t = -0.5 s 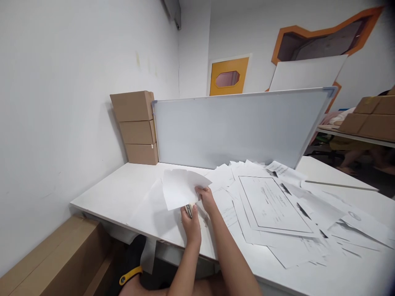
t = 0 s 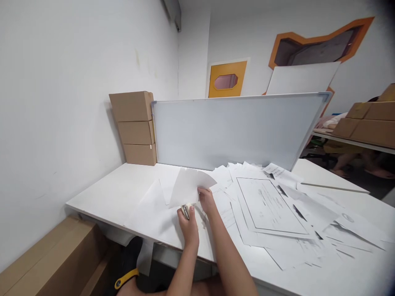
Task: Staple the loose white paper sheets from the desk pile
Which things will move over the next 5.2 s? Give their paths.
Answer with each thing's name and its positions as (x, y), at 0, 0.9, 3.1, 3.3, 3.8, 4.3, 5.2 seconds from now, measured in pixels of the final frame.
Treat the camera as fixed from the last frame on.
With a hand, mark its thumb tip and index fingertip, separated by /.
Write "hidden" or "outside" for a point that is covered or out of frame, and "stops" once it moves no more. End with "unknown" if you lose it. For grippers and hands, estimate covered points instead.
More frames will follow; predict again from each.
white paper sheet: (190, 187) (186, 197) (274, 239) stops
white paper sheet: hidden hidden (177, 184) (177, 184) (182, 176) (180, 184) (181, 195)
left hand: (190, 206)/(188, 210) (191, 205)/(188, 206) (182, 205)/(184, 207) (183, 204)/(184, 206) (188, 203)/(189, 208) (194, 204)/(195, 208) (195, 206)/(197, 211)
right hand: (198, 189)/(198, 186) (197, 191)/(197, 190) (176, 198)/(176, 191) (173, 196)/(180, 185) (190, 186)/(189, 179) (195, 188)/(192, 185) (197, 194)/(195, 192)

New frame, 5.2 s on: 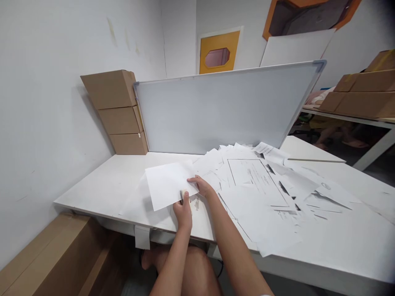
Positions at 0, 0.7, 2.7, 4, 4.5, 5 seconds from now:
cream stapler: (182, 197) (184, 196) (180, 195) (181, 200) (180, 202) (179, 205)
white paper sheet: (171, 183) (176, 182) (232, 159) (249, 177) stops
white paper sheet: hidden hidden (161, 192) (161, 192) (161, 192) (164, 183)
left hand: (185, 192)/(188, 197) (189, 190)/(186, 189) (183, 191)/(183, 191) (176, 194)/(179, 193) unknown
right hand: (187, 180)/(186, 179) (189, 180)/(187, 179) (228, 167)/(226, 165) (176, 191)/(173, 183) (176, 194)/(174, 185) (176, 190)/(178, 188)

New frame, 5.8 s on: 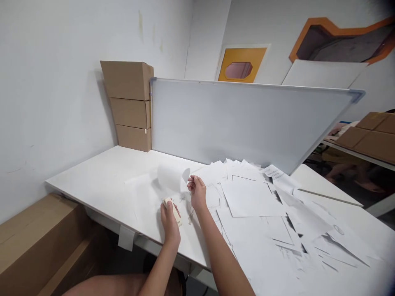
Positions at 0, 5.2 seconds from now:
left hand: (169, 200)/(173, 202) (181, 203)/(180, 204)
right hand: (196, 177)/(191, 177) (191, 187)/(181, 167)

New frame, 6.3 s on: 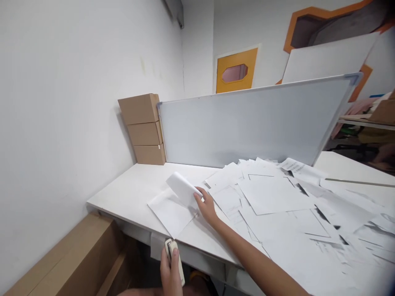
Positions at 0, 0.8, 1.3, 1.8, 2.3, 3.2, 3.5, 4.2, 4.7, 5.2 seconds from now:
cream stapler: (174, 257) (169, 265) (168, 279) (167, 278) (164, 280) (163, 262) (162, 267) (167, 273) (167, 272) (167, 268)
white paper sheet: (177, 203) (167, 230) (167, 241) (169, 239) (163, 248) (161, 249) (161, 244) (162, 240) (163, 243) (169, 237)
left hand: (176, 245)/(174, 240) (166, 251)/(167, 246) (169, 267)/(169, 261) (168, 267)/(170, 263) (163, 267)/(162, 265) (165, 262)/(155, 251) (166, 269)/(152, 257) (168, 280)/(158, 266) (167, 281)/(161, 269) (162, 282)/(169, 275)
right hand: (195, 194)/(193, 190) (185, 216)/(181, 218) (182, 223)/(179, 225) (183, 224)/(179, 226) (180, 233)/(175, 233) (178, 235)/(174, 236) (179, 234)/(176, 233) (180, 241)/(178, 227) (180, 247)/(175, 218) (182, 271)/(173, 279)

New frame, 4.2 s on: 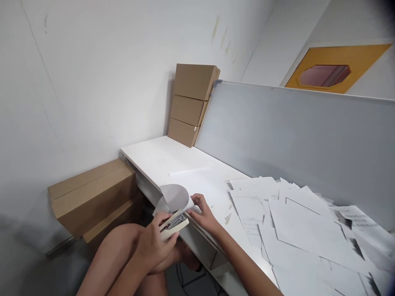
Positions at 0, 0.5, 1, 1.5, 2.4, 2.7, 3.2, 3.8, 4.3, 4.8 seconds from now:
cream stapler: (173, 226) (175, 226) (173, 223) (171, 219) (174, 222) (174, 214) (173, 214) (173, 215) (166, 215) (158, 209)
white paper sheet: (174, 201) (175, 204) (181, 203) (178, 208) (179, 211) (181, 203) (184, 202) (179, 206) (183, 196) (237, 209)
left hand: (172, 231)/(168, 218) (172, 232)/(171, 221) (166, 230)/(174, 228) (165, 228)/(172, 229) (173, 230)/(178, 226) (167, 221)/(170, 211) (166, 221)/(170, 212) (167, 222)/(168, 214) (161, 218)/(161, 210) (161, 214)/(154, 207)
right hand: (188, 210)/(191, 199) (187, 215)/(192, 190) (183, 232)/(176, 233) (184, 226)/(173, 220) (190, 226)/(181, 214) (190, 216)/(180, 206) (187, 216)/(179, 210) (187, 215)/(179, 209) (199, 204)/(191, 192) unknown

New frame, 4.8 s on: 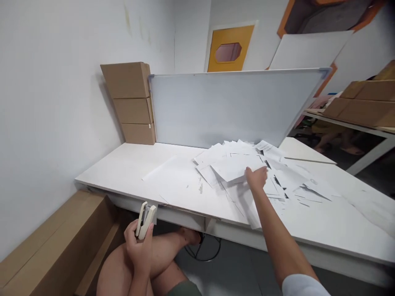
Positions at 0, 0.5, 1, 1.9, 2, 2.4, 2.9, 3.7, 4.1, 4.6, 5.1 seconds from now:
cream stapler: (145, 221) (141, 227) (156, 236) (185, 251) (186, 252) (180, 245) (175, 243) (174, 230) (174, 226) (158, 226) (145, 224)
white paper sheet: (204, 184) (243, 172) hidden hidden hidden hidden hidden hidden hidden hidden hidden
white paper sheet: (170, 179) (164, 186) (191, 186) (189, 212) (192, 212) (191, 216) (188, 216) (240, 178) (224, 175) (184, 179) (153, 172)
bunch of white paper sheets: (244, 187) (244, 187) (244, 187) (244, 187) (244, 187) (244, 187) (244, 187) (244, 187) (228, 177) (186, 181) (155, 173)
left hand: (149, 223)/(140, 221) (141, 231)/(142, 232) (157, 242)/(162, 235) (187, 253)/(188, 247) (188, 254)/(189, 248) (183, 248)/(184, 245) (178, 246)/(178, 243) unknown

